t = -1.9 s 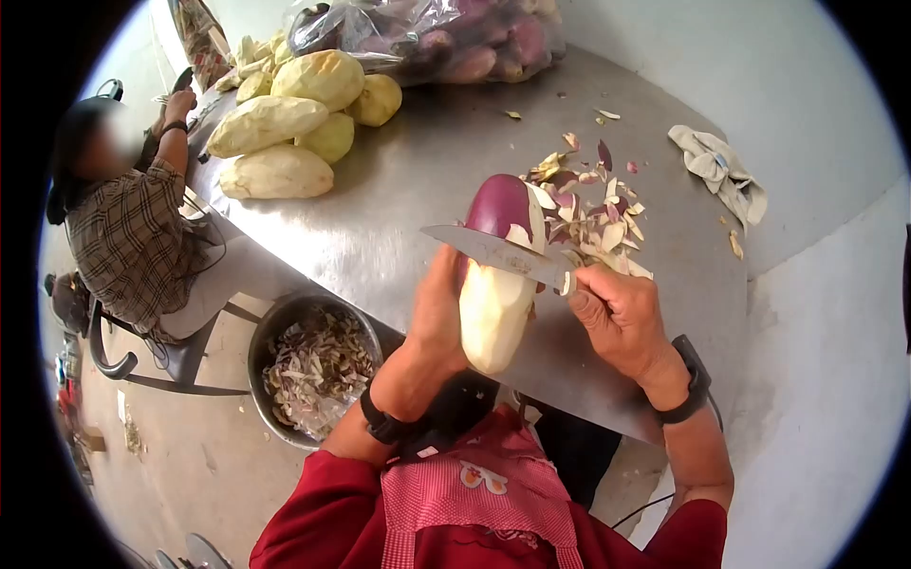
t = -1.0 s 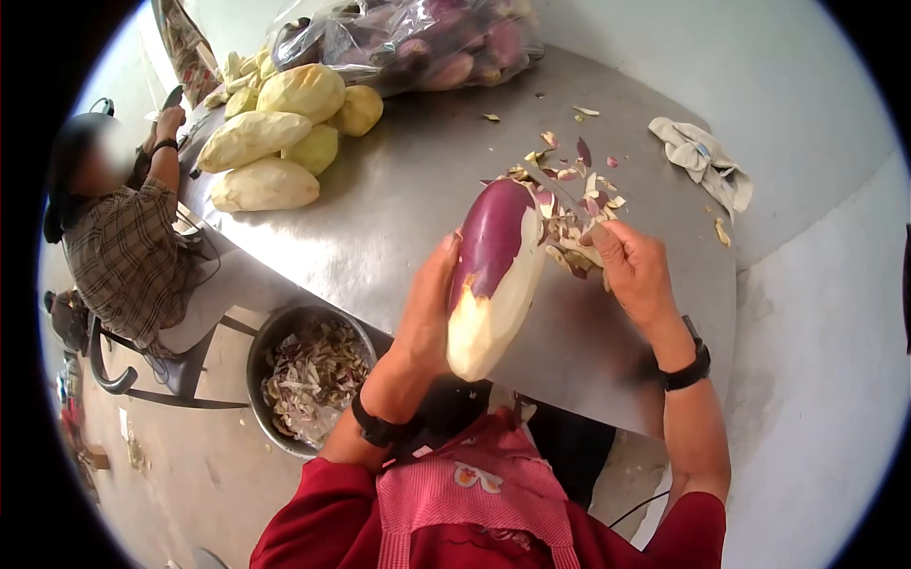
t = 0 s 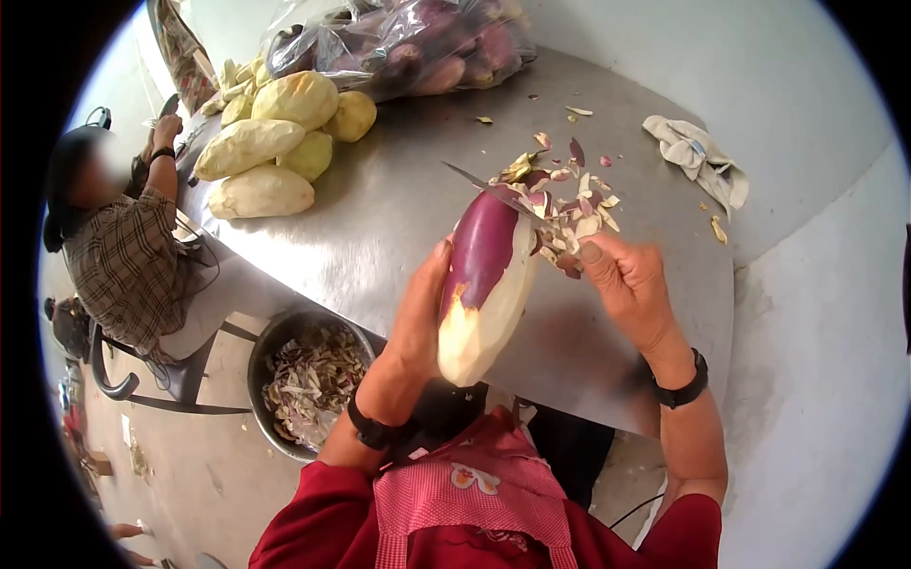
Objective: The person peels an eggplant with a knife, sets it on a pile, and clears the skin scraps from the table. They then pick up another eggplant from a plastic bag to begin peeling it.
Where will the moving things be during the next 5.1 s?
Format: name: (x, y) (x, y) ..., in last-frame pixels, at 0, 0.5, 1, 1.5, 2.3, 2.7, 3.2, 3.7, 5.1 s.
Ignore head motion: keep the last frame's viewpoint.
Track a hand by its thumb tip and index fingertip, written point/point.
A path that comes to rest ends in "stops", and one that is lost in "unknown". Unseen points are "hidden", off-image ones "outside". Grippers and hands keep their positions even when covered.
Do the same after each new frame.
partly peeled purple eggplant: (485, 286) (477, 281) (473, 284) (473, 283) (462, 272) (463, 280) (501, 295) (497, 293) (476, 277)
kitchen knife: (532, 216) (567, 190) (585, 199) (537, 197) (459, 304) (558, 212) (544, 211) (545, 201) (469, 306)
left hand: (425, 237)/(491, 241) (420, 233)/(501, 233) (428, 231)/(505, 230) (426, 222)/(503, 222) (413, 223)/(486, 218) (409, 224)/(489, 221) (446, 240)/(509, 242) (444, 244)/(507, 243) (419, 236)/(491, 238)
right hand: (580, 244)/(570, 257) (590, 233)/(573, 233) (577, 226)/(576, 225) (548, 244)/(556, 244) (503, 327)/(531, 314) (571, 237)/(580, 239) (553, 254)/(566, 268) (555, 251)/(570, 269) (512, 322)/(546, 315)

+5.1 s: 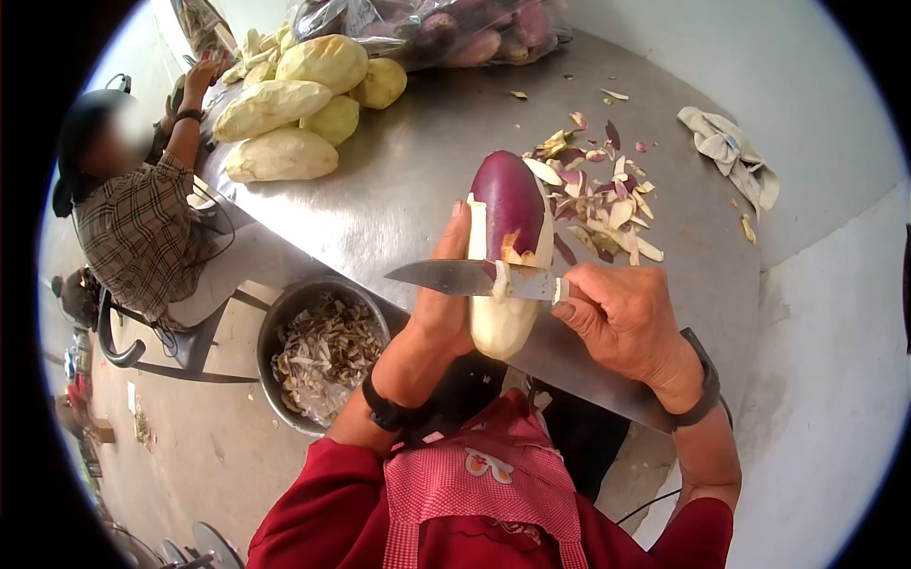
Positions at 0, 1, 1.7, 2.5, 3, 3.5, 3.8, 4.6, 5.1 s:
partly peeled purple eggplant: (508, 250) (511, 249) (507, 257) (504, 256) (509, 256) (495, 250) (497, 250) (487, 249) (512, 261)
kitchen knife: (501, 280) (513, 264) (600, 203) (585, 243) (592, 212) (577, 248) (533, 232) (625, 205) (597, 211)
left hand: (451, 203)/(526, 211) (456, 196)/(527, 206) (456, 197)/(529, 209) (455, 199)/(533, 207) (458, 199)/(537, 207) (443, 195)/(526, 191) (437, 198)/(518, 187) (441, 196)/(514, 179) (468, 197)/(541, 186)
right hand: (547, 301)/(582, 296) (559, 287)/(591, 280) (614, 230)/(627, 247) (573, 265)/(587, 259) (581, 244)/(589, 248) (575, 272)/(577, 258) (554, 292)/(566, 288) (615, 236)/(602, 224) (579, 233)/(597, 219)

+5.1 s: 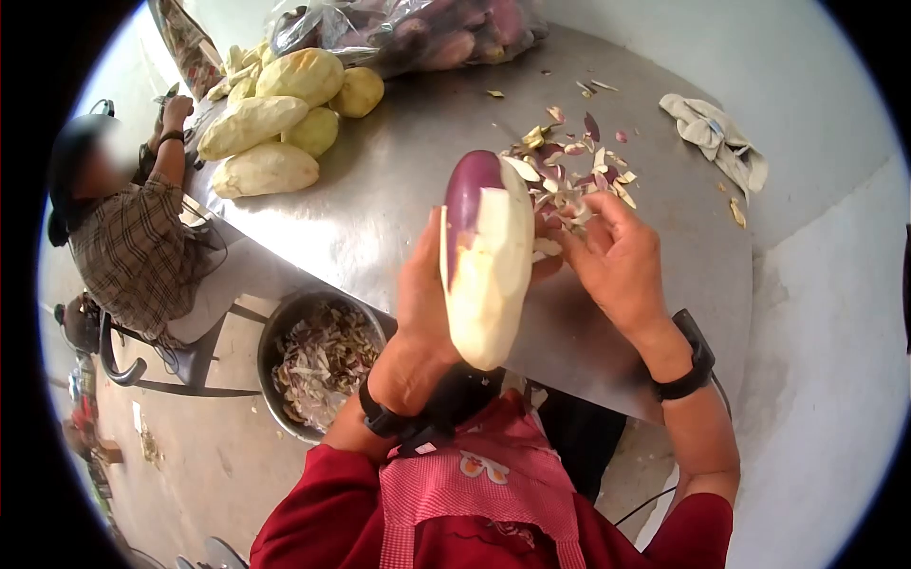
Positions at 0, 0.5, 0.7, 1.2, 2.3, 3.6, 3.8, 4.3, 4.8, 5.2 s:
kitchen knife: (572, 203) (510, 241) (487, 280) (487, 280) (485, 291) (580, 201) (616, 179) (501, 261) (506, 246) (482, 287)
left hand: (438, 200)/(512, 183) (433, 197)/(503, 190) (429, 196)/(493, 190) (419, 200)/(487, 191) (434, 200)/(485, 179) (468, 210)/(493, 188) (442, 205)/(506, 206) (429, 211)/(500, 209) (428, 206)/(501, 202) (435, 205)/(503, 204)
right hand: (555, 227)/(572, 212) (554, 262)/(571, 259) (538, 302)/(558, 283) (535, 300)/(559, 281) (536, 307)/(557, 292) (600, 217)/(610, 230) (631, 194)/(615, 218) (547, 283)/(567, 274) (552, 279)/(572, 269) (536, 306)/(558, 290)

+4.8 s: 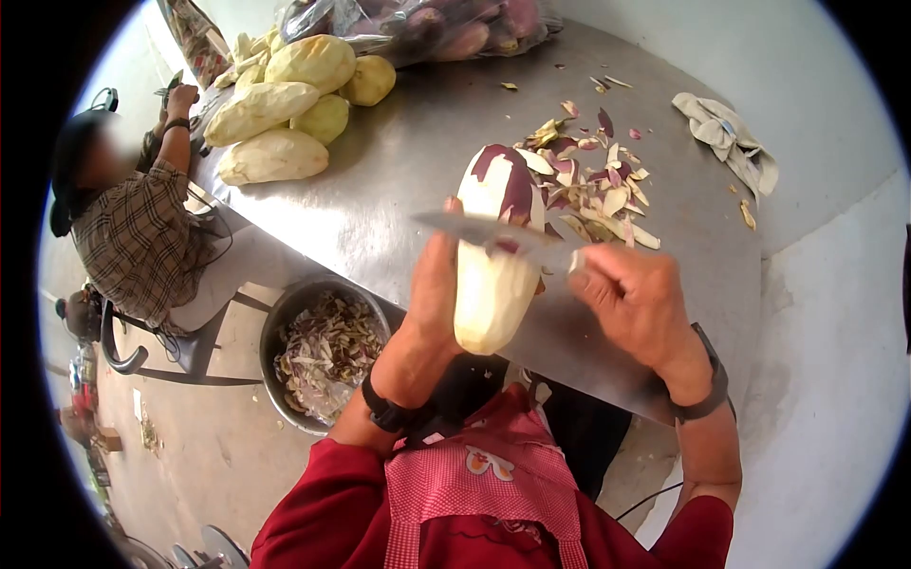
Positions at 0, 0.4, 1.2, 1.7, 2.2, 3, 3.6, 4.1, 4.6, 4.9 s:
partly peeled purple eggplant: (498, 250) (501, 246) (501, 255) (516, 249) (505, 248) (499, 248) (512, 243) (526, 255) (532, 264) (534, 267)
kitchen knife: (521, 239) (496, 279) (562, 206) (555, 210) (611, 199) (517, 252) (631, 189) (535, 221) (614, 188) (573, 210)
left hand: (443, 196)/(516, 194) (449, 195)/(519, 196) (448, 198)/(514, 196) (462, 203)/(513, 194) (447, 195)/(527, 194) (438, 196)/(517, 190) (478, 198)/(531, 195) (508, 216)/(540, 209) (524, 238)/(543, 202) (530, 244)/(544, 199)
right hand: (567, 274)/(587, 265) (551, 301)/(573, 285) (599, 232)/(608, 234) (542, 280)/(576, 253) (611, 222)/(621, 227) (563, 284)/(585, 273) (643, 202)/(625, 224) (587, 253)/(598, 241) (627, 215)/(637, 219) (615, 241)/(623, 234)

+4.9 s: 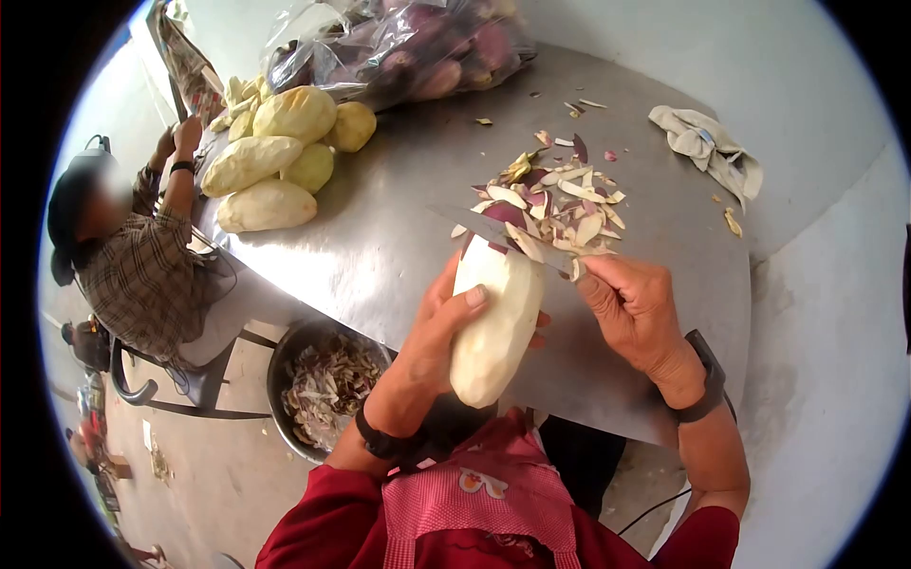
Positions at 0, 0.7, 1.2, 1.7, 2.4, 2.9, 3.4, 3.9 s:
partly peeled purple eggplant: (497, 306) (497, 312) (499, 315) (503, 313) (503, 313) (510, 321) (514, 329) (517, 334)
kitchen knife: (532, 248) (567, 242) (580, 221) (507, 293) (517, 278) (573, 231) (558, 229) (564, 259)
left hand: (486, 287)/(507, 238) (476, 311)/(510, 245) (485, 320)/(507, 246) (498, 318)/(504, 245) (494, 325)/(503, 260) (499, 343)/(504, 249) (490, 369)/(520, 260) (513, 335)/(520, 252)
right hand: (575, 274)/(584, 265) (594, 266)/(593, 271) (601, 248)/(606, 254) (558, 317)/(574, 289) (570, 307)/(582, 285) (608, 259)/(606, 264) (593, 259)/(597, 260) (600, 283)/(605, 272)

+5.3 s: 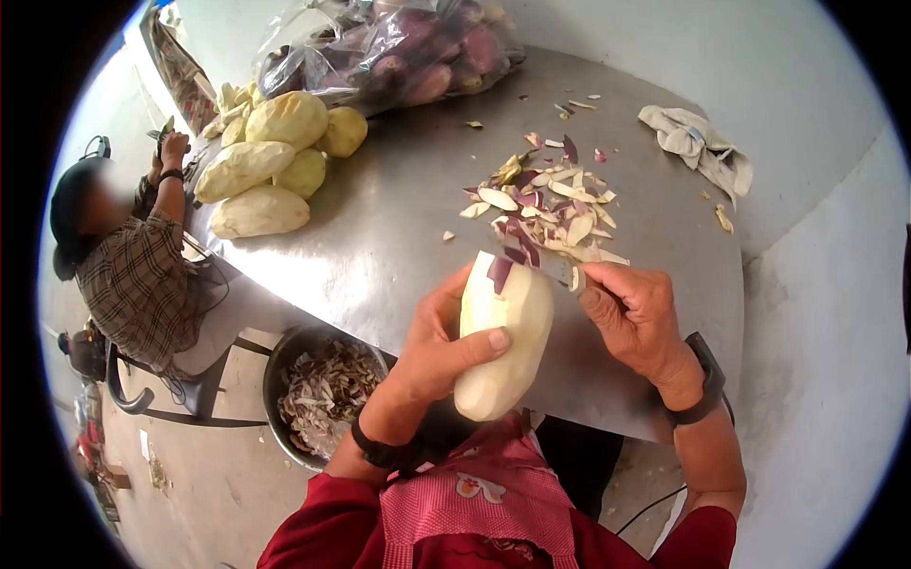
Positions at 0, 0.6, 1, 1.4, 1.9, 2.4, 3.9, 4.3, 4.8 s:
kitchen knife: (541, 262) (575, 247) (552, 224) (525, 256) (555, 247) (582, 226) (501, 303) (520, 274) (540, 275)
left hand: (506, 331)/(506, 258) (495, 337)/(504, 259) (481, 344)/(501, 262) (514, 350)/(509, 252) (521, 355)/(508, 251) (526, 365)/(511, 250) (504, 326)/(491, 242) (501, 327)/(489, 253) (503, 336)/(496, 249)
right hand: (576, 289)/(581, 270) (592, 267)/(589, 267) (583, 262)/(585, 265) (582, 283)/(585, 273) (594, 269)/(597, 263) (618, 252)/(623, 253) (549, 331)/(571, 309) (561, 310)/(578, 288) (577, 296)/(586, 279)

